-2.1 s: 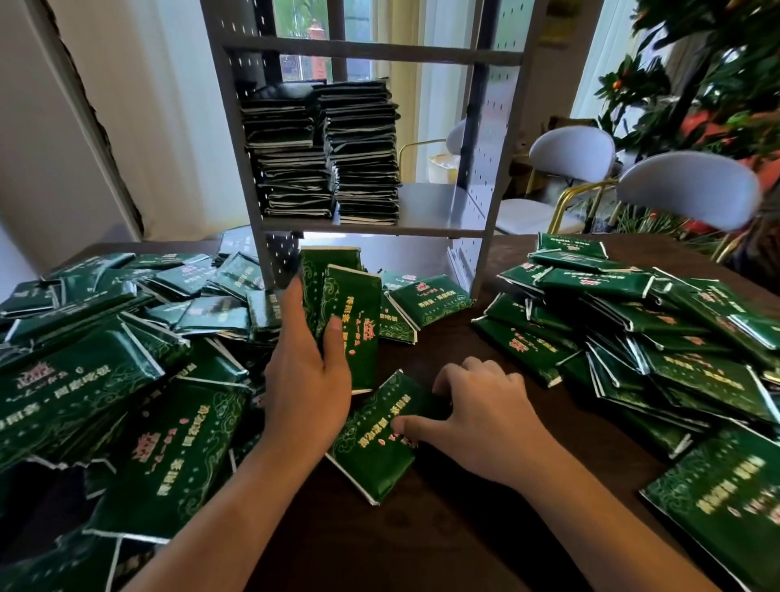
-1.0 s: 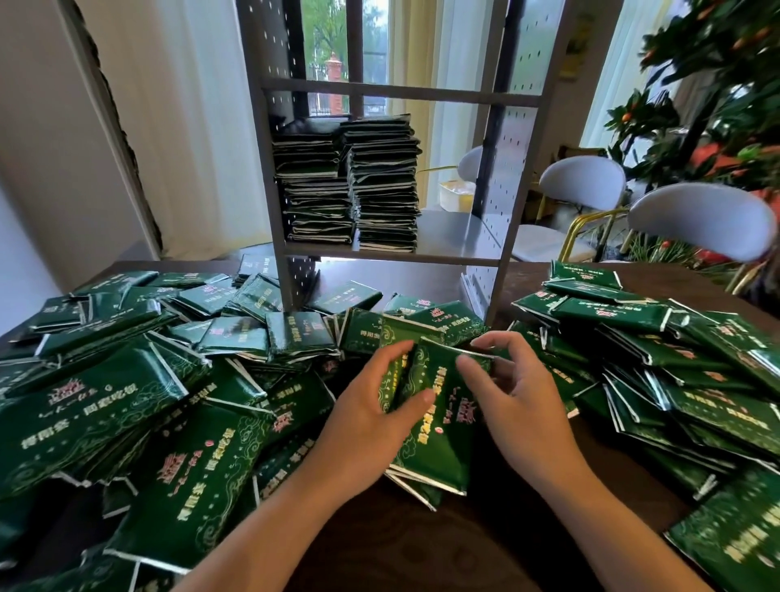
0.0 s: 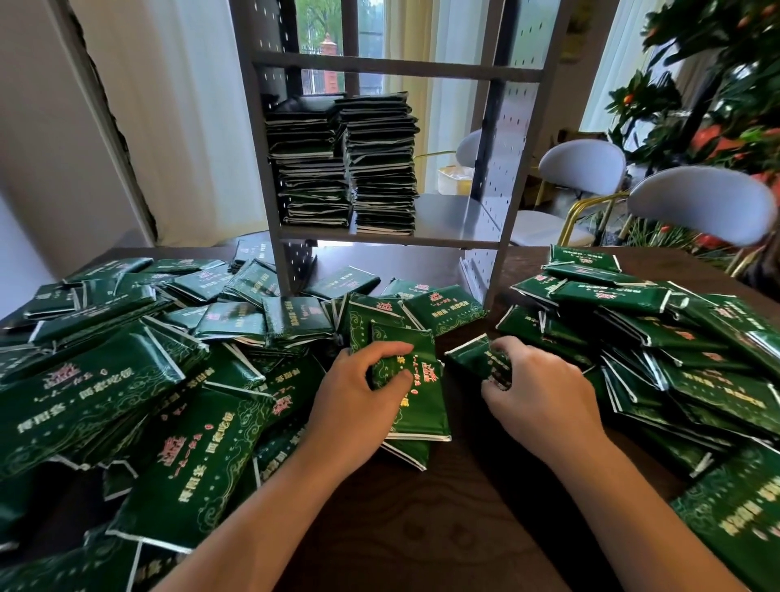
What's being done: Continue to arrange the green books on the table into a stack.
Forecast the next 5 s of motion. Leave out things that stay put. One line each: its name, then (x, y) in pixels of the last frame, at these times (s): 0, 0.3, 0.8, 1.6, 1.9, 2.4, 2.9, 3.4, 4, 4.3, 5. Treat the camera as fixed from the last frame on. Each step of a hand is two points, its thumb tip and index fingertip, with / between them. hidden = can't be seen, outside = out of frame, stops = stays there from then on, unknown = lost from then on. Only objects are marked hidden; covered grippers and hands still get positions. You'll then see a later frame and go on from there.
stack of green packets: (396, 381) (397, 379) (386, 379) (416, 393) (419, 397) (418, 395) (411, 386) (409, 386) (386, 373) (380, 366) (389, 369)
green packet with gold lettering: (411, 383) (411, 383) (391, 382) hidden hidden hidden hidden hidden hidden hidden hidden
green packet with gold lettering: (490, 363) (478, 348) (453, 382) (428, 386) (430, 391) (429, 389) (421, 381) (419, 381) (396, 369) (386, 363) (394, 369)
green packet with gold lettering: (534, 330) (534, 330) (534, 330) (534, 330) (533, 329) (524, 336) (485, 383) (480, 373) (466, 368) (475, 365) (457, 371)
left hand: (412, 367)/(419, 342) (412, 366)/(420, 342) (388, 338)/(412, 340) (420, 357)/(400, 345) (425, 360)/(404, 338) (424, 359)/(405, 346) (412, 357)/(401, 337) (407, 358)/(396, 343) (388, 342)/(354, 307) (377, 338)/(330, 305) (395, 342)/(354, 303)
right hand: (484, 368)/(490, 333) (489, 344)/(482, 310) (462, 364)/(465, 383) (497, 359)/(514, 326) (496, 355)/(514, 327) (485, 360)/(493, 330) (456, 358)/(449, 355) (461, 373)/(479, 337) (476, 365)/(478, 311) (483, 363)/(487, 314) (468, 371)/(472, 319)

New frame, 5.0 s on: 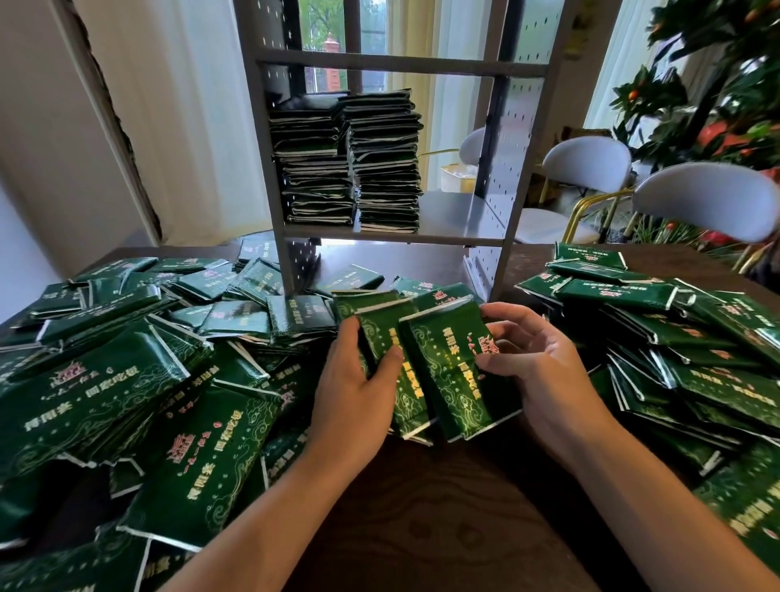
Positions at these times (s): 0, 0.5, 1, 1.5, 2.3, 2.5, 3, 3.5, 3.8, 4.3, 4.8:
stack of green packets: (392, 366) (423, 376) (435, 362) (447, 360) (452, 365) stops
green packet with gold lettering: (461, 369) (436, 372) (444, 378) (459, 376) (450, 360) (449, 361) (449, 361) (446, 362) (453, 369) hidden hidden
green packet with gold lettering: (301, 314) (301, 314) (301, 314) (301, 314) (301, 314) (302, 316) (305, 322) (352, 326) (403, 324) (433, 342) (457, 347)
left hand: (398, 340)/(357, 301) (436, 361)/(396, 296) (441, 388)/(408, 300) (437, 405)/(424, 316) (384, 372)/(372, 318) (362, 351)/(337, 300) (356, 360)/(345, 307) (339, 344)/(356, 314) (391, 355)/(408, 334) (416, 389)/(445, 364) (468, 411)/(437, 311)
right hand: (472, 368)/(476, 316) (442, 354)/(454, 315) (456, 388)/(454, 308) (467, 402)/(478, 285) (448, 379)/(458, 335) (446, 379)/(456, 336) (444, 377)/(455, 335) (447, 376)/(455, 336) (448, 373)/(456, 335) (467, 338)/(456, 330) (465, 338)/(462, 329)

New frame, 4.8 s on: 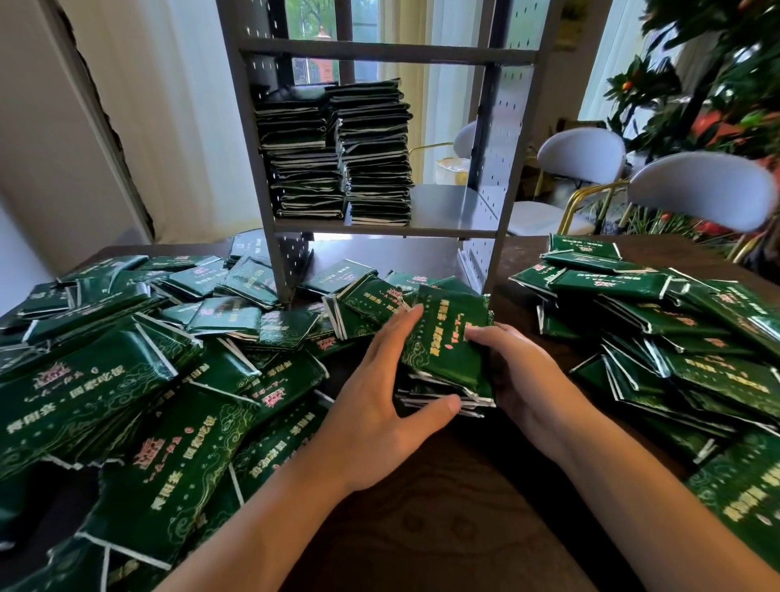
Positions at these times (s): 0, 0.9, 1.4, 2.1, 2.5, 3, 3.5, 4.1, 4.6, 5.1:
stack of green packets: (445, 360) (457, 356) (453, 359) (456, 352) (458, 350) (455, 361) (456, 351) (462, 355) (466, 355) (450, 364)
green packet with gold lettering: (448, 338) (463, 338) (466, 341) (471, 336) (474, 337) (465, 357) (470, 334) (482, 351) (486, 345) hidden
green packet with gold lettering: (375, 302) (375, 302) (395, 305) (391, 312) (381, 308) (438, 308) (423, 303) (460, 318) (433, 289) (466, 348)
left hand: (462, 403)/(430, 304) (403, 347)/(388, 309) (386, 347)/(404, 302) (367, 312)/(342, 290) (340, 254)/(342, 247) (372, 319)/(368, 288) (382, 312)/(383, 311) (402, 317)/(406, 304) (369, 275)/(370, 263) (436, 290)/(432, 285)
right hand: (459, 330)/(457, 322) (451, 344)/(473, 316) (454, 342)/(465, 321) (459, 335)/(470, 314) (458, 336)/(473, 311) (460, 340)/(471, 306) (461, 335)/(472, 310) (467, 325)/(475, 300) (470, 333)/(463, 302) (463, 317)/(470, 295)

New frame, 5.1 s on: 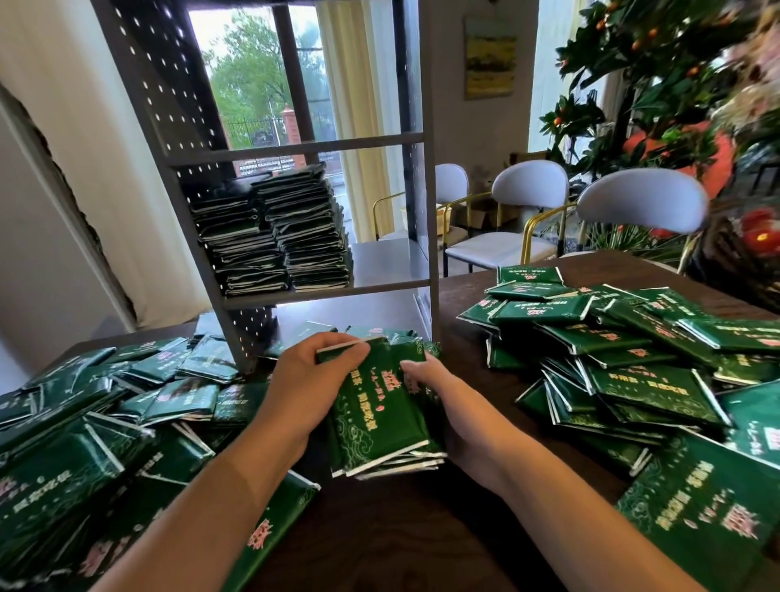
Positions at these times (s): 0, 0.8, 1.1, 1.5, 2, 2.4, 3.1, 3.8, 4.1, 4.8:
stack of green packets: (392, 415) (422, 387) (435, 378) (456, 361) (443, 373) (430, 381) (401, 403) (401, 387) (387, 396) (396, 402)
green packet with gold lettering: (373, 405) (422, 374) (437, 363) (462, 348) (445, 361) (429, 370) hidden hidden hidden hidden
green packet with gold lettering: hidden hidden (390, 368) (390, 368) (378, 392) (358, 381) (379, 390) (379, 405) (381, 431) (398, 428)
left hand: (368, 346)/(365, 342) (364, 359)/(370, 350) (379, 398)/(378, 350) (393, 425)/(394, 389) (398, 417)/(353, 386) (347, 388)/(338, 377) (370, 334)/(354, 328) (401, 432)/(391, 369) (395, 457)/(366, 354) (410, 461)/(380, 370)
right hand: (395, 369)/(409, 343) (422, 363)/(422, 359) (428, 350)/(440, 349) (454, 337)/(464, 335) (433, 348)/(454, 341) (432, 357)/(447, 352) (402, 378)/(387, 364) (408, 419)/(438, 307) (408, 428)/(417, 306) (430, 346)/(413, 312)

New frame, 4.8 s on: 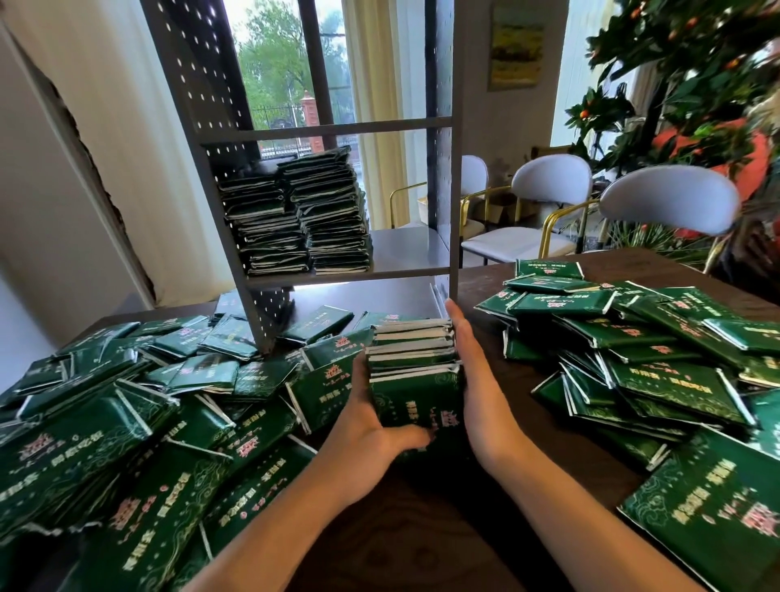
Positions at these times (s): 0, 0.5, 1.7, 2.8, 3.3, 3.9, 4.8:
stack of green packets: (414, 385) (406, 397) (423, 384) (399, 414) (415, 398) (407, 407) (415, 417)
green packet with gold lettering: (417, 409) (405, 385) (425, 366) hidden hidden hidden hidden
green packet with gold lettering: (323, 393) (323, 393) (353, 377) (391, 401) (416, 407) (409, 413) (411, 404)
left hand: (425, 443)/(398, 353) (416, 399)/(404, 384) (351, 383)/(346, 323) (397, 349)/(396, 325) (433, 441)/(421, 377) (425, 435)/(405, 372) (273, 443)/(304, 384)
right hand: (451, 330)/(434, 298) (399, 366)/(404, 336) (425, 350)/(427, 343) (394, 374)/(378, 371) (422, 340)/(455, 289) (400, 380)/(429, 308) (402, 380)/(413, 350)

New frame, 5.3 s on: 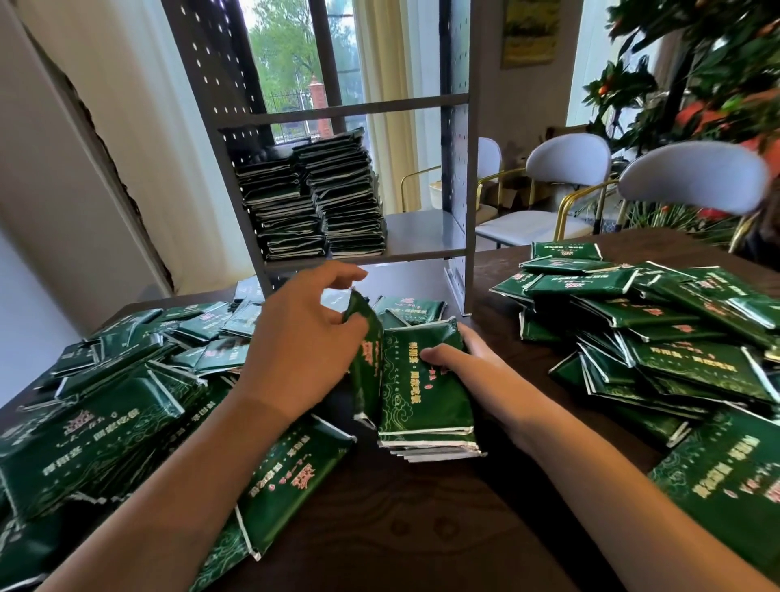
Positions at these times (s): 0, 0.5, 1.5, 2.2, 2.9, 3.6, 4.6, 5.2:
stack of green packets: (427, 391) (422, 402) (413, 390) (432, 373) (429, 384) (429, 385) (425, 387) (427, 379)
green packet with gold lettering: (363, 356) (421, 376) (409, 369) (433, 352) (425, 370) (425, 370) hidden hidden
green packet with gold lettering: (290, 480) hidden hidden hidden (289, 484) (316, 435) (411, 361) (428, 365)
left hand: (359, 314)/(370, 266) (452, 312)/(439, 288) (414, 337)/(409, 348) (430, 352)/(450, 371) (343, 437)/(317, 419) (325, 389)/(319, 404) (422, 359)/(384, 328) (434, 349)/(430, 357)
right hand: (421, 352)/(425, 327) (426, 347)/(423, 328) (423, 341)/(423, 332) (428, 332)/(415, 348) (417, 365)/(418, 332) (416, 363)/(423, 331) (422, 350)/(415, 330) (418, 338)/(417, 329)

